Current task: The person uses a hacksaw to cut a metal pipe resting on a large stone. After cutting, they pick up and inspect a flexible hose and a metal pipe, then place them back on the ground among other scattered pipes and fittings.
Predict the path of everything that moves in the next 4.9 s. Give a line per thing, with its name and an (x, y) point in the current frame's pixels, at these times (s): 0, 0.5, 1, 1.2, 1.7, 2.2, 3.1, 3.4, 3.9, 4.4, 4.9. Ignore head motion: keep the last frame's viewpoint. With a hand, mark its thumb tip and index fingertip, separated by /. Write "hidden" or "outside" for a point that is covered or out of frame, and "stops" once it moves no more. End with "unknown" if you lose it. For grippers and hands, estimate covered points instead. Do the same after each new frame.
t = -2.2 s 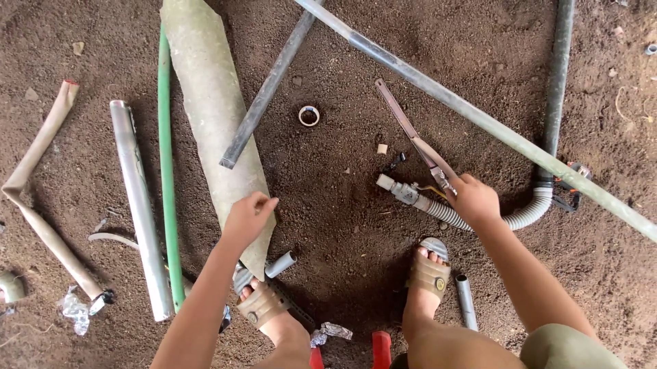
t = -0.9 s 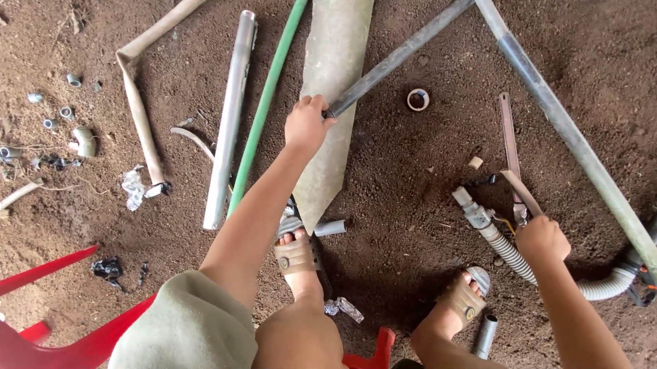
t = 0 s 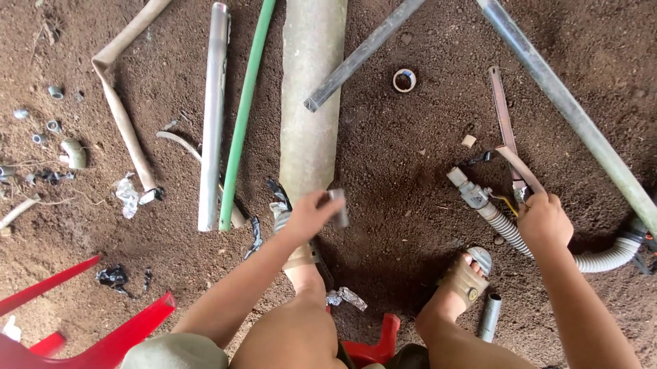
short gray pipe coupling: (338, 208) (335, 196) (358, 208) (339, 185) (332, 182) (334, 174) (331, 163) (328, 158) (365, 141) (439, 132) (466, 149)
short curved beige hose piece: (525, 172) (524, 175) (535, 183) (547, 189) stops
long greenish-gray pipe: (585, 133) (585, 133) (585, 133) (585, 133) (616, 227) outside outside stops
left hand: (340, 202)/(335, 203) (332, 182)/(351, 199) (356, 200)/(360, 203) (342, 192)/(334, 178) (331, 180)/(328, 175) (334, 170)/(333, 173) (331, 158)/(327, 158) (330, 153)/(327, 155) (368, 132)/(364, 137) (436, 128)/(436, 145) (408, 50)/(392, 60)
right hand: (522, 204)/(530, 209) (521, 205)/(527, 210) (535, 197)/(545, 202) (580, 179)/(598, 174) (569, 201)/(577, 185) (623, 285)/(643, 289) (481, 52)/(494, 39) (425, 70)/(426, 68) (379, 142)/(380, 136) (427, 144)/(432, 140) (466, 157)/(471, 154)

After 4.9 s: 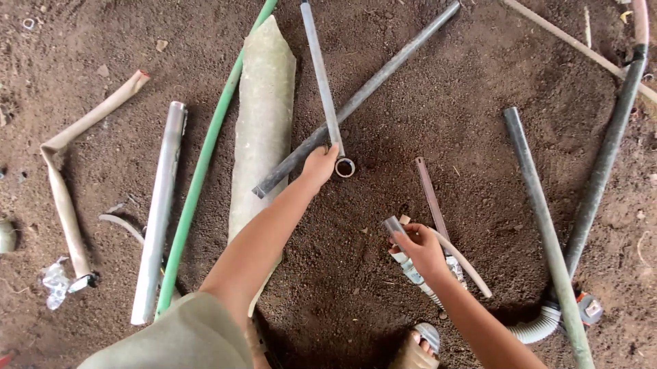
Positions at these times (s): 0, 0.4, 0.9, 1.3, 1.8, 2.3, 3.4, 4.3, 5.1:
short gray pipe coupling: (395, 229) (401, 231) (416, 270) (419, 276) (418, 262) (406, 241) (390, 234) (384, 233) (381, 239)
thin light gray pipe with attached hose: (322, 79) (360, 124) (380, 159) (384, 165) (379, 163) (366, 150) (354, 139) (350, 139) (344, 143)
left hand: (339, 145)/(330, 149) (388, 198)/(386, 199) (412, 245)/(406, 238) (412, 254)/(404, 249) (407, 243)/(406, 249) (385, 212)/(393, 230) (381, 200)/(388, 204) (377, 200)/(385, 206) (374, 208)/(381, 211)
right hand: (395, 236)/(401, 232) (399, 244)/(411, 231) (413, 285)/(421, 274) (412, 287)/(425, 276) (414, 267)/(415, 261) (406, 240)/(406, 238) (410, 224)/(383, 231) (397, 239)/(375, 246) (393, 245)/(372, 258)

